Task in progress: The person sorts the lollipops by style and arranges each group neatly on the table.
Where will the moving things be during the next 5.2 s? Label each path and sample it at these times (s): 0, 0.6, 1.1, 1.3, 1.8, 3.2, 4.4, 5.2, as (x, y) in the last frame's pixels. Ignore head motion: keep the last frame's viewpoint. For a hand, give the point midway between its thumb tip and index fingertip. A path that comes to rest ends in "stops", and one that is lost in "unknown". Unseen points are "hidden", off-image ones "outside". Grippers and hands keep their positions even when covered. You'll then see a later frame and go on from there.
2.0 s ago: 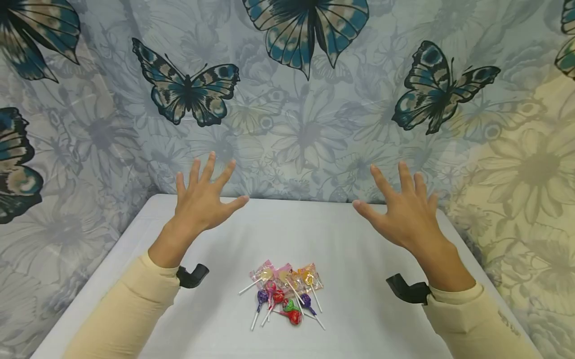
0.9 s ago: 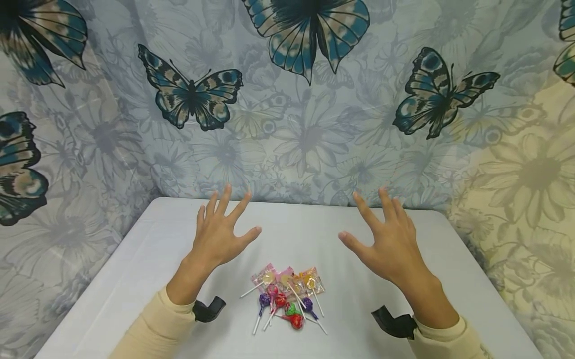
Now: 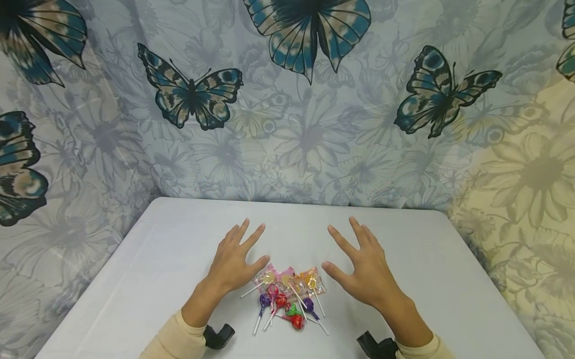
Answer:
flat lollipop in pink wrapper: (266, 278) (266, 278) (266, 278) (266, 278) (268, 276) (264, 270) (257, 231) (252, 208)
left hand: (273, 242) (277, 257) (277, 265) (277, 268) (277, 276) (270, 268) (262, 229) (257, 204)
right hand: (334, 247) (324, 263) (320, 271) (319, 274) (316, 283) stops

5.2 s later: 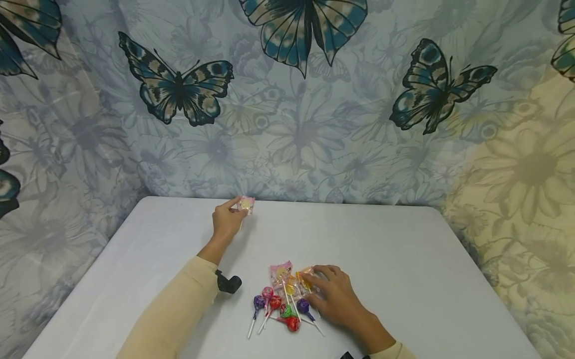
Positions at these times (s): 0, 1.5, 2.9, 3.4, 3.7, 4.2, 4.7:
flat lollipop in orange wrapper: (306, 277) (307, 277) (311, 280) (312, 261) (308, 245) (296, 218) (285, 203)
right hand: (311, 287) (311, 288) (319, 281) (321, 261) (318, 244) (307, 217) (295, 202)

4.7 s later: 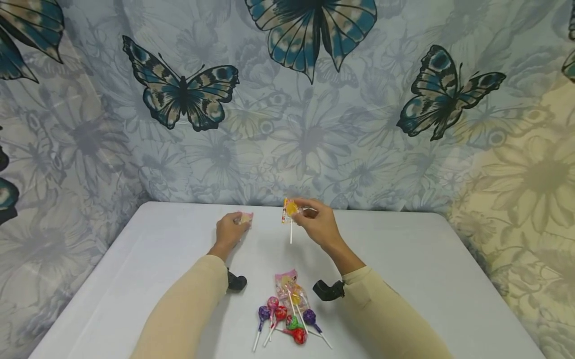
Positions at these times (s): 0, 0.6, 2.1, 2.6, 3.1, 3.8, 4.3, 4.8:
flat lollipop in orange wrapper: (291, 210) (281, 210) (268, 221) stops
right hand: (301, 208) (290, 208) (277, 221) (279, 219) (283, 209) (296, 214) (314, 236) (310, 259)

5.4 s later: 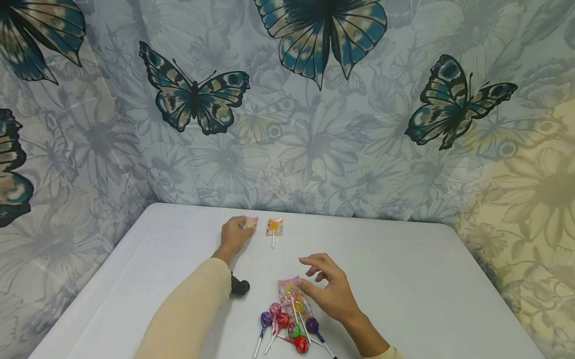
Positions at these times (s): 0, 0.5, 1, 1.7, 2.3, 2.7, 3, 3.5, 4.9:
flat lollipop in pink wrapper: (290, 290) (290, 290) (289, 290) (289, 284) (289, 281) (292, 277) (298, 271) (307, 255) (312, 211)
right hand: (305, 273) (296, 284) (293, 291) (297, 286) (299, 280) (300, 278) (304, 274) (316, 257) (321, 211)

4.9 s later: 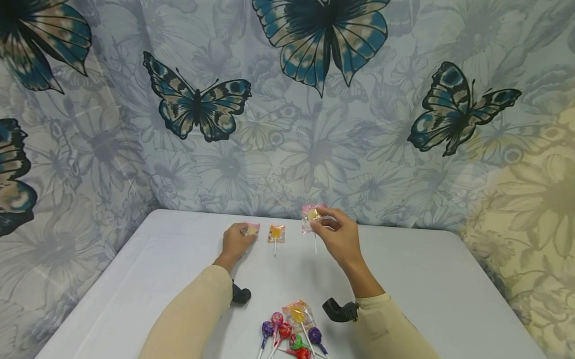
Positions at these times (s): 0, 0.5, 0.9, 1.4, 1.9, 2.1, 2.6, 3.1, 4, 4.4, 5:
flat lollipop in pink wrapper: (314, 217) (311, 215) (308, 219) (306, 225) (305, 230) (304, 233) stops
right hand: (323, 217) (320, 215) (317, 218) (314, 223) (314, 228) (314, 230) (312, 232) (312, 233) (314, 221) (319, 219) (330, 234)

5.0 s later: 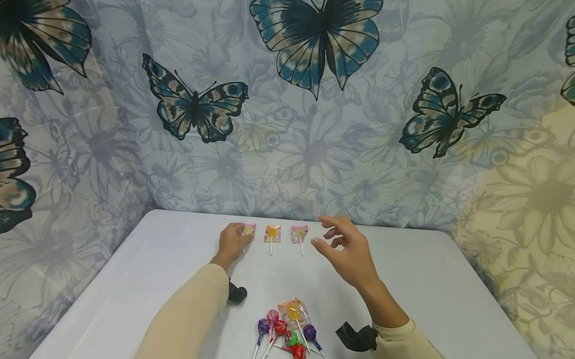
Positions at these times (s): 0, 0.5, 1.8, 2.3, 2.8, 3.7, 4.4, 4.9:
flat lollipop in orange wrapper: (294, 313) (294, 313) (294, 313) (293, 312) (293, 311) (297, 304) (304, 293) (318, 277)
right hand: (324, 231) (325, 256) (303, 300) (297, 309) (296, 315) (304, 305) (312, 293) (329, 277)

